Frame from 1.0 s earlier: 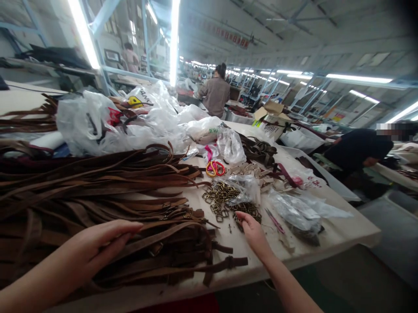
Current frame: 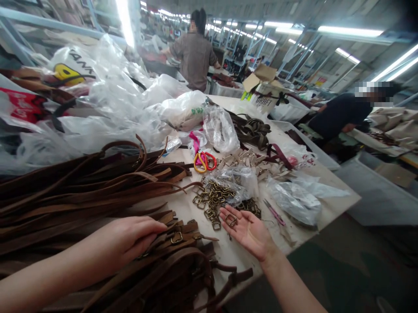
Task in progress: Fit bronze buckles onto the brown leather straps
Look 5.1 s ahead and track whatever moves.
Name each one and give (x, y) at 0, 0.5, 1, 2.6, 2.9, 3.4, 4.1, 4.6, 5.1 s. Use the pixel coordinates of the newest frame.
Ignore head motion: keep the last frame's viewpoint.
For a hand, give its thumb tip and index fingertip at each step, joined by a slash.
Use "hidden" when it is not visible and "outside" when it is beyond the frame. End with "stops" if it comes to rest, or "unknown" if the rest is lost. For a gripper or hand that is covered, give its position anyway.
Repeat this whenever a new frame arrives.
bronze rectangular buckle: (231, 221) (240, 233) (252, 244) (257, 272) hidden hidden hidden hidden hidden
heap of bronze buckles: (212, 200) (212, 200) (218, 198) (212, 197) (213, 196) (215, 196) (221, 183) (217, 186) (216, 186)
left hand: (157, 238)/(168, 234) (207, 218)/(208, 214) (223, 210)/(220, 204) (220, 213)/(215, 214) (220, 217)/(217, 209) (231, 232)/(239, 203) (234, 190)/(236, 176) (242, 227)/(245, 200) (223, 221)/(222, 199)
right hand: (238, 213)/(227, 206) (238, 227)/(233, 214) (249, 235)/(243, 224) (263, 264)/(251, 247) (261, 261)/(249, 245) (267, 241)/(266, 225) (264, 217)/(262, 209) (265, 224)/(261, 215) (239, 227)/(242, 219)

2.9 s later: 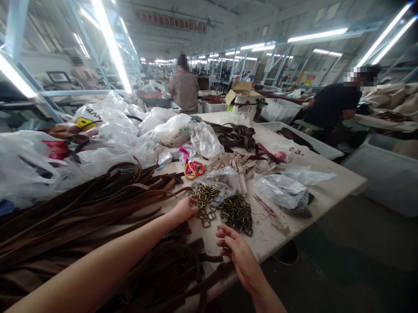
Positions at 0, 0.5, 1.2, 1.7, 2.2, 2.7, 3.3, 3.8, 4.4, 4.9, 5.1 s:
brown leather strap: hidden hidden hidden hidden hidden hidden (104, 311) (107, 288) (118, 257) (115, 265) (109, 265)
heap of bronze buckles: (204, 199) (207, 199) (213, 187) (208, 189) stops
left hand: (199, 210)/(198, 204) (209, 221)/(214, 196) (214, 187)/(215, 175) (218, 216)/(220, 192) (195, 209)/(195, 192) (58, 307)/(80, 284) (75, 306)/(89, 286) outside (104, 271)/(115, 265) (100, 273)/(107, 270) (96, 290)/(99, 291)
right hand: (224, 236)/(221, 227) (236, 223)/(237, 210) (239, 206)/(240, 200) (238, 210)/(238, 204) (216, 216)/(220, 210) (222, 227)/(225, 216) (162, 254)/(166, 232) (145, 233)/(143, 224) (145, 242)/(140, 236) (134, 267)/(126, 267) (125, 255)/(123, 251)

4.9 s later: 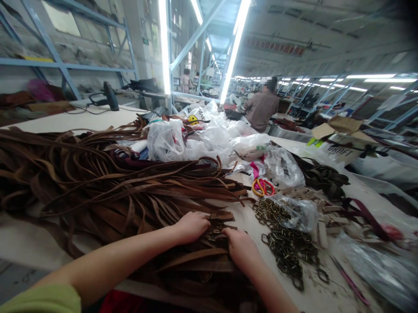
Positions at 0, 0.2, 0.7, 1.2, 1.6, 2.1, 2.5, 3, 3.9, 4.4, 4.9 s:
bronze rectangular buckle: hidden hidden hidden hidden (254, 235) (242, 219) (236, 218) (228, 218) (227, 222) (230, 218) (215, 216)
brown leather strap: (219, 215) (219, 215) (219, 215) (221, 210) (226, 220) (225, 214) (226, 225) (223, 221) (224, 223) (222, 217) (217, 216)
left hand: (207, 226)/(206, 227) (206, 236)/(204, 237) (208, 230)/(207, 232) (217, 218)/(215, 220) (225, 220)/(224, 221) (225, 214)/(222, 216) (222, 224)/(222, 226) (219, 223)/(221, 221) (220, 221)/(220, 222) (220, 217)/(217, 222) (216, 216)/(217, 216)
right hand: (234, 239)/(223, 234) (233, 226)/(226, 222) (240, 234)/(232, 233) (242, 234)/(238, 228) (255, 242)/(251, 227) (243, 219)/(240, 216) (238, 215)/(237, 214) (229, 218)/(230, 216) (229, 222)/(230, 217) (230, 219)/(231, 218) (214, 217)/(215, 215)

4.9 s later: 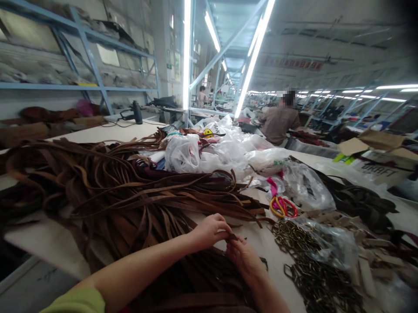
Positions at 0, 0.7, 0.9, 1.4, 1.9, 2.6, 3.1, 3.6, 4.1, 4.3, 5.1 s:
bronze rectangular buckle: (231, 237) (226, 233) (227, 234) (223, 233) (227, 246) (233, 254) hidden hidden hidden hidden hidden
bronze rectangular buckle: (288, 272) (288, 272) (288, 272) (288, 272) (288, 272) (288, 272) (292, 267) (284, 263) (256, 251) (263, 253) (265, 255)
brown leather strap: (232, 237) (225, 234) (225, 234) (226, 235) (235, 248) (227, 247) hidden hidden hidden hidden hidden
brown leather strap: hidden hidden hidden hidden hidden hidden (277, 256) (275, 254) (257, 250) (263, 255) (277, 259)
left hand: (232, 237)/(233, 238) (222, 229)/(220, 231) (222, 231)/(220, 232) (225, 236)/(225, 232) (229, 252)/(229, 245) (227, 235)/(227, 236) (266, 255)/(263, 255) (261, 250)/(263, 256) (262, 248)/(257, 252) (261, 244)/(259, 253) (267, 256)/(267, 254)
right hand: (229, 238)/(231, 236) (224, 233)/(225, 234) (225, 234)/(226, 236) (229, 235)/(227, 239) (245, 249)/(245, 244) (242, 258)/(235, 251) (309, 281)/(304, 278) (293, 267)/(292, 269) (266, 258)/(266, 257) (277, 257)/(276, 259) (277, 259)/(278, 257)

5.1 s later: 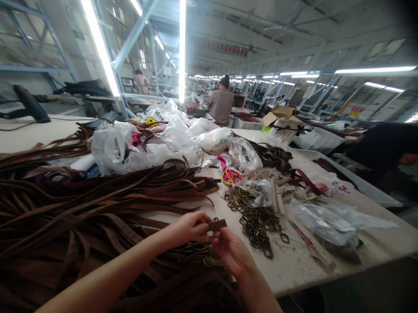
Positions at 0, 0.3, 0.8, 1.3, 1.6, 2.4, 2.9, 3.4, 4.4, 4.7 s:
bronze rectangular buckle: (216, 224) (214, 223) (201, 223) (199, 221) (197, 222) (206, 245) (213, 254) (210, 260) stops
brown leather strap: (217, 225) (215, 224) (202, 223) (200, 224) (203, 225) (213, 243) (219, 252) (214, 254) hidden hidden
brown leather strap: hidden hidden hidden hidden hidden hidden hidden (198, 234) (211, 227) (209, 227)
left hand: (209, 226)/(211, 225) (212, 221)/(213, 223) (203, 212)/(201, 214) (197, 218)/(198, 220) (200, 227)/(201, 216) (213, 251)/(211, 243) (218, 255)/(213, 252) (193, 232)/(190, 238) (208, 229)/(205, 234) (206, 229)/(202, 235)
right hand: (217, 225)/(218, 223) (212, 222)/(213, 222) (203, 220)/(205, 220) (199, 221)/(199, 224) (204, 225)/(201, 226) (213, 243)/(217, 235) (220, 250)/(224, 242) (231, 252)/(231, 249) (226, 226)/(225, 228) (223, 228)/(219, 228)

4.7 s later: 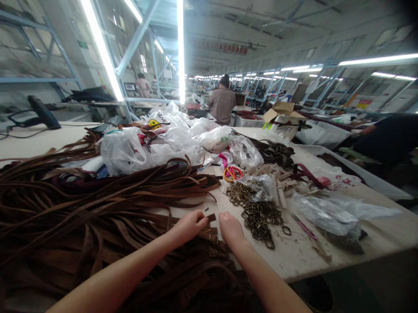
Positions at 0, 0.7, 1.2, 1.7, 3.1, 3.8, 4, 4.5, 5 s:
bronze rectangular buckle: (220, 219) (215, 211) (216, 217) (210, 219) (209, 227) (206, 231) hidden hidden hidden
brown leather strap: (210, 218) (204, 210) (210, 217) (209, 219) (213, 225) (192, 226) (187, 226) (171, 227) (171, 227)
left hand: (207, 219)/(204, 225) (205, 212)/(203, 218) (208, 220)/(207, 224) (208, 219)/(209, 220) (205, 233)/(206, 214) (179, 220)/(177, 222) (174, 222)/(171, 226) (153, 202)/(156, 201) (167, 203)/(170, 202)
right hand: (224, 219)/(220, 220) (216, 214)/(219, 210) (217, 215)/(217, 214) (207, 220)/(209, 217) (226, 224)/(228, 220) (212, 227)/(211, 226) (215, 230)/(215, 234) (190, 225)/(189, 218) (183, 234)/(180, 226)

